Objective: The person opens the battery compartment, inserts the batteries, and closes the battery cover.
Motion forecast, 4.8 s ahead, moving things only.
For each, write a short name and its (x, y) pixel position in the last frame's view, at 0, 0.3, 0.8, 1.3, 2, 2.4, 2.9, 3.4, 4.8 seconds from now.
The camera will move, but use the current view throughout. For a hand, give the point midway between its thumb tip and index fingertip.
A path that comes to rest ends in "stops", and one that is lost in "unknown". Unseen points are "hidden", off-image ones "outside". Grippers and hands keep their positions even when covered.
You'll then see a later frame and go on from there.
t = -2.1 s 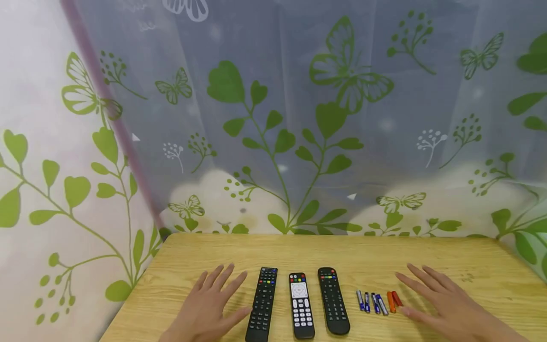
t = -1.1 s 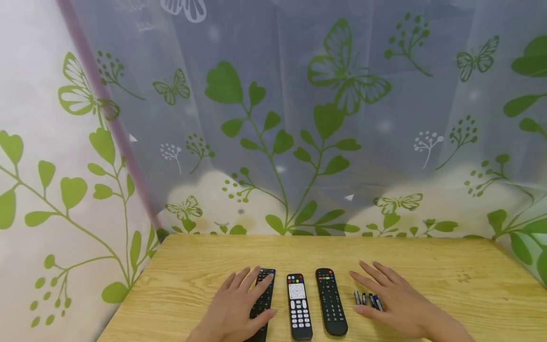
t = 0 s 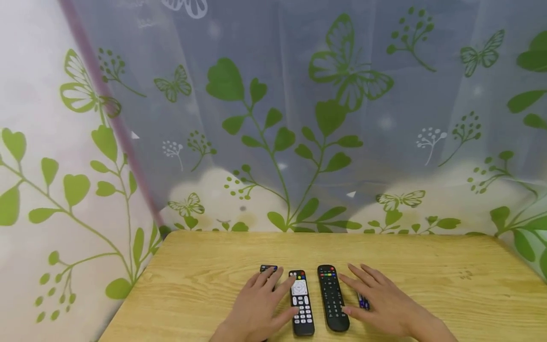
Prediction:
rounded black remote control: (332, 297) (332, 297) (332, 297) (332, 297) (332, 297) (333, 297) (330, 285) (326, 268) (318, 271)
left hand: (295, 285) (302, 283) (321, 281) (333, 280) (332, 280) (334, 278) (330, 270) (323, 249) (314, 244)

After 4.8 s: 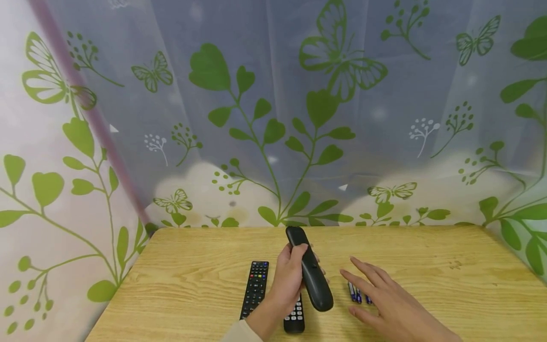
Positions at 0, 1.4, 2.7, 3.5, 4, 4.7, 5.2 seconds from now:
rounded black remote control: (310, 269) (302, 282) (302, 291) stops
black battery cover: (319, 290) (311, 306) (308, 311) (312, 311) (318, 309) (367, 277) (422, 269)
left hand: (306, 240) (301, 249) (304, 255) (301, 252) (300, 251) (300, 250) (295, 251)
right hand: (341, 282) (303, 288) (300, 297) (301, 296) (308, 294) (357, 265) (408, 257)

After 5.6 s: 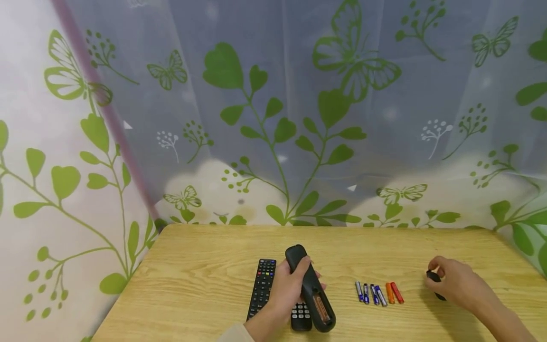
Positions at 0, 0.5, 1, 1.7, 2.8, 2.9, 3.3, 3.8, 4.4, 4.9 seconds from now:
red battery: (397, 293) (397, 293) (397, 293) (397, 293) (399, 287) (400, 287) (389, 281) (339, 295) (322, 305) (317, 307)
right hand: (417, 269) (421, 277) (422, 274) (386, 277) (389, 284) (389, 282) (378, 277) (332, 284) (316, 300) (311, 303)

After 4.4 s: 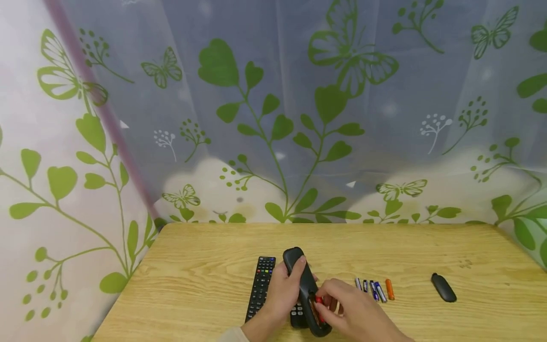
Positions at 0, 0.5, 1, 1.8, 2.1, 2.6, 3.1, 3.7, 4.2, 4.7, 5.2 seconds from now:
orange battery: (390, 289) (390, 289) (390, 289) (390, 289) (390, 289) (389, 288) (392, 286) (372, 284) (333, 296) (317, 312) (311, 316)
right hand: (314, 298) (309, 301) (309, 302) (380, 265) (385, 271) (378, 279) (382, 281) (365, 273) (329, 289) (315, 314) (312, 326)

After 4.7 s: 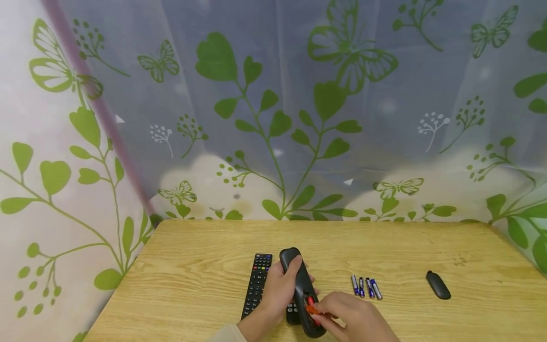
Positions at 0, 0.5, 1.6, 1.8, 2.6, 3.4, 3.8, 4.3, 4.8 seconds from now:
black battery cover: (438, 285) (438, 285) (438, 285) (438, 285) (438, 285) (438, 285) (437, 283) (436, 281) (412, 278)
right hand: (311, 311) (308, 323) (323, 318) (324, 317) (329, 306) (419, 270) (418, 275) (419, 274) (395, 265)

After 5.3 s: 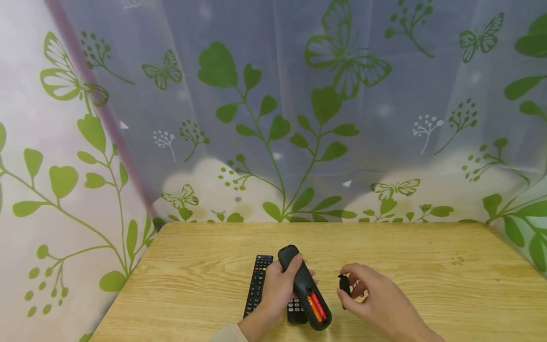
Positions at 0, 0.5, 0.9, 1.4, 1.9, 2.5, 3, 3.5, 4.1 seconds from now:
black battery cover: (344, 288) (324, 303) (321, 306) (317, 312) (318, 312) (320, 313) (320, 312) (320, 312) (321, 305)
right hand: (335, 277) (314, 293) (312, 294) (310, 296) (317, 291) (317, 298) (317, 298) (317, 298) (313, 293)

